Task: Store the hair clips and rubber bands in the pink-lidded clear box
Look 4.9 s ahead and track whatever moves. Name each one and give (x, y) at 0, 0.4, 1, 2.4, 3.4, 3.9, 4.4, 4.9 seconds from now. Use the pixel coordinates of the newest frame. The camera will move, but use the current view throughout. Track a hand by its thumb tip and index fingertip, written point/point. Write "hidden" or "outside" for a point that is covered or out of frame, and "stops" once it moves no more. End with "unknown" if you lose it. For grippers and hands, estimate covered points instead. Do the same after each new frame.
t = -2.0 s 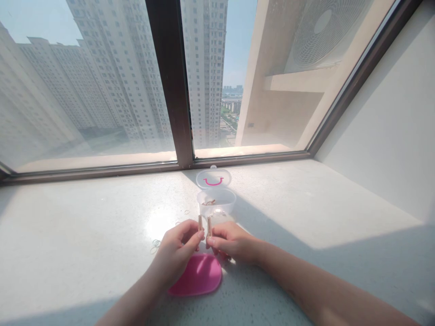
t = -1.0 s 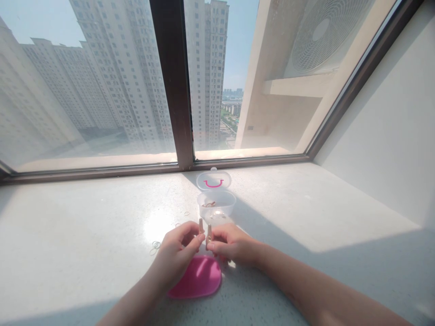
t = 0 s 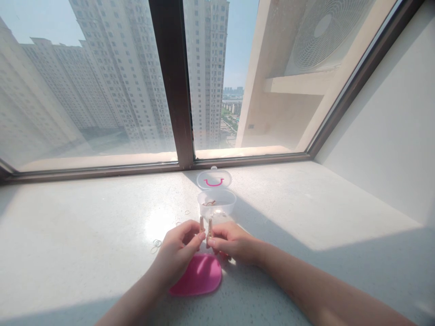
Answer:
right hand: (209, 244)/(210, 250) (209, 244)/(210, 250) (208, 245)/(213, 250) (211, 234)/(211, 249) (210, 235)/(211, 249) (211, 237)/(211, 247) (211, 242)/(211, 249) (210, 244)/(211, 250)

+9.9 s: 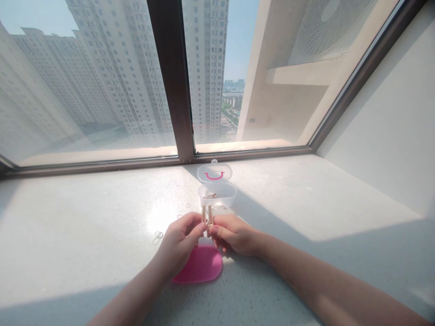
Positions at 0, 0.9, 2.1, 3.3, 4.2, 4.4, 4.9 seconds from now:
beige hair clip: (204, 216) (206, 219) (222, 195) (224, 187) hidden hidden hidden
beige hair clip: (210, 217) (211, 221) (228, 192) (229, 184) hidden hidden hidden
left hand: (205, 224)/(208, 229) (206, 229)/(204, 238) (203, 233)/(214, 216) (204, 228)/(209, 223) (174, 207)/(175, 210) (180, 226)/(178, 224) (177, 234)/(180, 243)
right hand: (209, 229)/(213, 239) (210, 233)/(216, 246) (223, 205)/(223, 208) (229, 194)/(234, 197) (223, 207)/(222, 208) (213, 227)/(210, 225) (213, 233)/(208, 236)

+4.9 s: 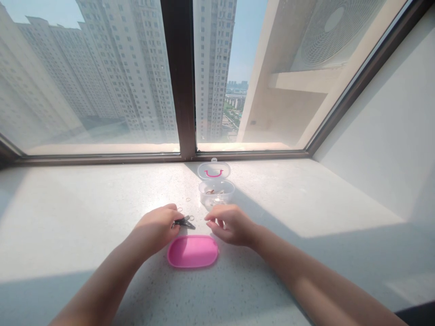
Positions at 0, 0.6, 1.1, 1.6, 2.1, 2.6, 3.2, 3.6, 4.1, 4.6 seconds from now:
black snap hair clip: (186, 224) (184, 211) (199, 212) (194, 208) (193, 207) (195, 205) (199, 210) stops
black snap hair clip: (181, 221) (182, 214) (208, 219) (211, 219) (212, 219) (212, 214) (211, 211) stops
left hand: (177, 224)/(180, 233) (181, 217)/(182, 223) (207, 219)/(208, 223) (200, 212)/(202, 213) (198, 209)/(201, 208) (201, 212)/(198, 217) (205, 217)/(204, 223) stops
right hand: (211, 224)/(207, 227) (213, 220)/(208, 222) (202, 228)/(199, 233) (208, 226)/(201, 223) (209, 224)/(205, 231) (208, 218)/(203, 228) (207, 220)/(206, 229) (208, 219)/(209, 230) stops

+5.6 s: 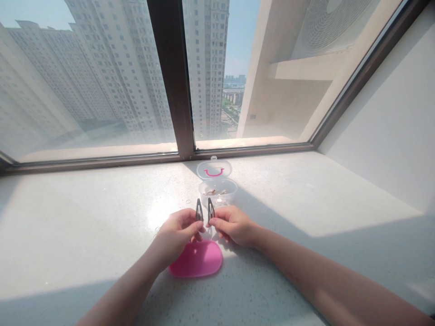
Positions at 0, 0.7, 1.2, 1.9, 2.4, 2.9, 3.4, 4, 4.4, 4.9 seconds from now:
left hand: (205, 222)/(202, 228) (205, 222)/(203, 228) (204, 223)/(204, 231) (205, 223)/(204, 230) (205, 223)/(204, 229) (204, 222)/(204, 216) stops
right hand: (210, 222)/(215, 231) (210, 223)/(217, 233) (210, 222)/(217, 232) (209, 227)/(213, 232) (209, 229)/(207, 230) (209, 226)/(207, 230) (210, 228)/(206, 220) stops

